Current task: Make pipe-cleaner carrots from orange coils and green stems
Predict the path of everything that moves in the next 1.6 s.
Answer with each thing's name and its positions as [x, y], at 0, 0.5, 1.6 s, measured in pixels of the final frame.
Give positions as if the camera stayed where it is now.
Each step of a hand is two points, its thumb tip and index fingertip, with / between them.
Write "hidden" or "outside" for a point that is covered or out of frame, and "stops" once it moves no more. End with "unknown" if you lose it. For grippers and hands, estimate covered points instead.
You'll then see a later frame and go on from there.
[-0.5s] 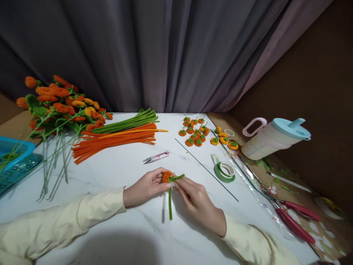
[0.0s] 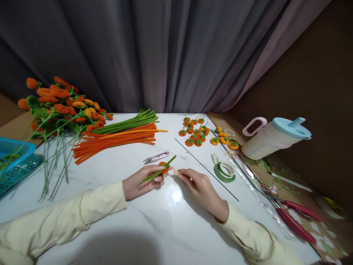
orange pipe-cleaner coil with green stem: [163, 169] [168, 180] [169, 182]
thin wooden stick: [178, 174] [205, 178] [205, 178]
left hand: [166, 168]/[170, 170] [165, 179]/[166, 183] [173, 185]/[173, 178]
right hand: [180, 176]/[176, 175] [182, 184]/[171, 179] [181, 194]/[173, 190]

